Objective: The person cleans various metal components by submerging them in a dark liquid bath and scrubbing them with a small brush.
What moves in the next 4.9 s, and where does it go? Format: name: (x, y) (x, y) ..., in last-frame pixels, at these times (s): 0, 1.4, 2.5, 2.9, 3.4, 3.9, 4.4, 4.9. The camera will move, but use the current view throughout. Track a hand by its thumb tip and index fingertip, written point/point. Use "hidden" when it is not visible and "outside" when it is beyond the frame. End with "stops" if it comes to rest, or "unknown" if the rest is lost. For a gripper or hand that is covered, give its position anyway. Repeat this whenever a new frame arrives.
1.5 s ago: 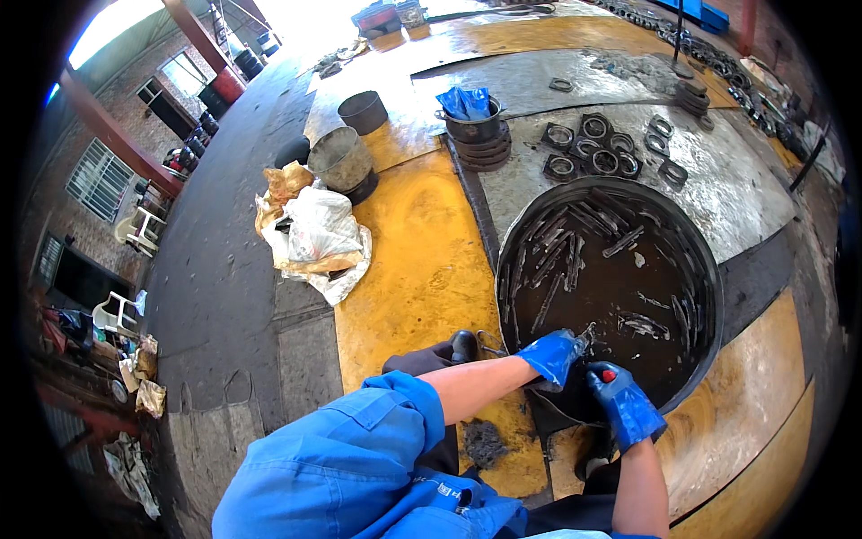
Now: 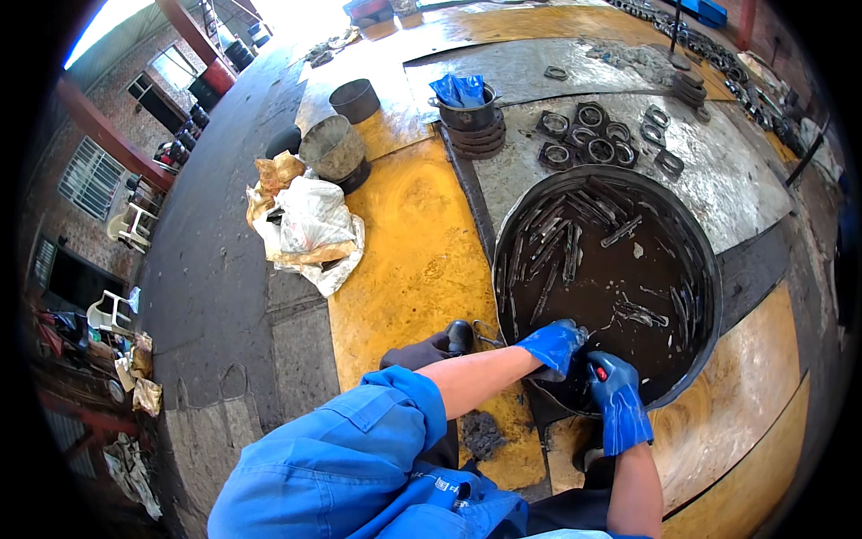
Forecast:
small red-handled brush: (597, 371) (629, 357) (617, 358) (583, 372) (600, 360) (610, 343) (591, 359) (614, 330)
square metal bearing housing: (582, 342) (587, 324) (590, 335) (570, 327) (585, 317) (585, 301) (558, 310) (583, 309)
left hand: (570, 359)/(579, 343) (581, 340)/(592, 334) (594, 336)/(591, 330) (548, 357)/(577, 327) (576, 319)/(573, 324) (536, 299)/(557, 301) (540, 309)/(554, 300) (564, 316)/(562, 326)
right hand: (593, 367)/(594, 356) (612, 354)/(607, 352) (599, 355)/(594, 353) (584, 372)/(583, 359) (594, 364)/(595, 357) (595, 336)/(595, 329) (580, 361)/(578, 349) (604, 322)/(603, 319)

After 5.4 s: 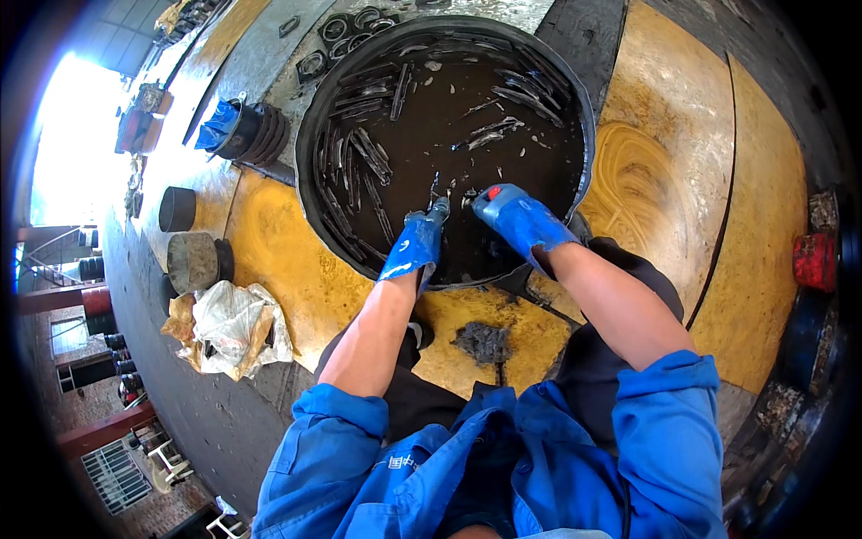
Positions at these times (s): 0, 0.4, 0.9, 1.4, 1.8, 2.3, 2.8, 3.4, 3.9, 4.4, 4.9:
small red-handled brush: (486, 194) (484, 186) (488, 128) (491, 158) (473, 174) (482, 175) (492, 171) (453, 203) (451, 189) (464, 171) (475, 153)
square metal bearing housing: (444, 202) (430, 184) (420, 175) (410, 163) (417, 159) (428, 167) (435, 172) (412, 151) (416, 164) (423, 170) (417, 176)
left hand: (439, 204)/(434, 214) (422, 193)/(426, 192) (382, 171)/(401, 171) (371, 176)/(384, 173) (382, 158)/(395, 157) (404, 164)/(411, 159) (411, 168)/(417, 162) (399, 158)/(394, 141) (401, 160)/(399, 147) (394, 162)/(402, 159) (401, 171)/(407, 163)
right hand: (478, 204)/(483, 208) (467, 204)/(464, 203) (495, 121)/(488, 119) (489, 149)/(485, 150) (467, 164)/(461, 165) (475, 179)/(464, 165) (484, 175)/(478, 162) (452, 210)/(443, 196) (465, 215)/(451, 202) (479, 192)/(460, 178) (486, 170)/(477, 153)

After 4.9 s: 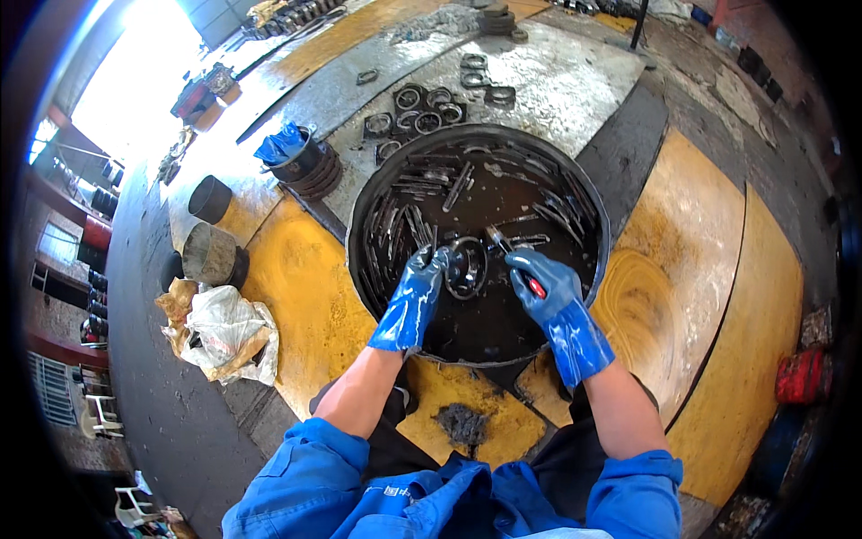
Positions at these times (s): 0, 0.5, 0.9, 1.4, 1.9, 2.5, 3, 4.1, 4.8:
small red-handled brush: (513, 260) (529, 264) (527, 288) (524, 280) (538, 267) (561, 261) (563, 256) (503, 298) (516, 282)
square metal bearing housing: (463, 265) (465, 262) (464, 88) (455, 78) stops
square metal bearing housing: hidden hidden hidden hidden (494, 252) (506, 263) (498, 272) (475, 270) (482, 271)
left hand: (447, 256)/(454, 252) (445, 242)/(454, 236) (434, 153)/(428, 142) (503, 271)/(480, 240) (500, 272)/(483, 232) (502, 285)/(496, 264) (480, 272)/(469, 268) (485, 271)/(466, 269) (485, 278)/(466, 258)
right hand: (517, 275)/(515, 261) (529, 274)/(527, 262) (517, 290)/(514, 279) (525, 282)/(523, 273) (539, 269)/(537, 259) (558, 256)/(558, 249) (545, 252)/(544, 243) (501, 303)/(493, 288) (500, 293)/(499, 287)

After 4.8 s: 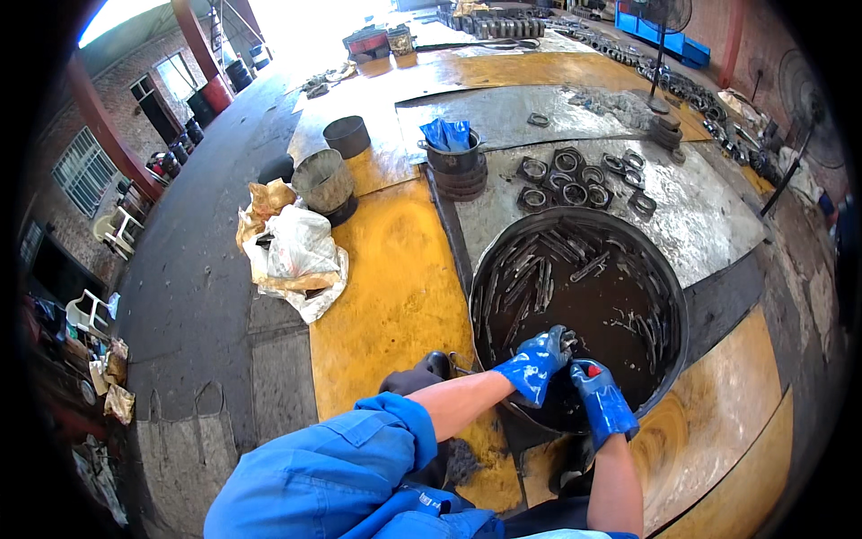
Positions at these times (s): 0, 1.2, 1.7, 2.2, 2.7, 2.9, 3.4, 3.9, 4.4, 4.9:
small red-handled brush: (590, 369) (573, 375) (592, 373) (573, 376) (550, 391) (559, 383) (557, 379) (537, 379) (572, 370) (564, 373)
square metal bearing housing: (570, 345) (551, 357) (558, 360) (551, 357) (537, 359) (539, 356) (536, 359) (530, 348) (557, 358) (554, 353)
left hand: (570, 351)/(564, 327) (556, 365)/(553, 360) (558, 365)/(554, 355) (559, 360)/(554, 355) (546, 369)/(548, 347) (539, 377)/(527, 348) (536, 375)/(529, 356) (525, 375)/(530, 358) (553, 377)/(557, 372) (554, 361)/(553, 352)
right hand: (573, 371)/(574, 365) (561, 377)/(562, 369) (570, 374)/(562, 374) (560, 379)/(560, 372) (559, 387)/(554, 380) (560, 387)/(556, 371) (546, 387)/(544, 378) (545, 386)/(543, 377) (561, 377)/(557, 371) (556, 378)/(557, 373)

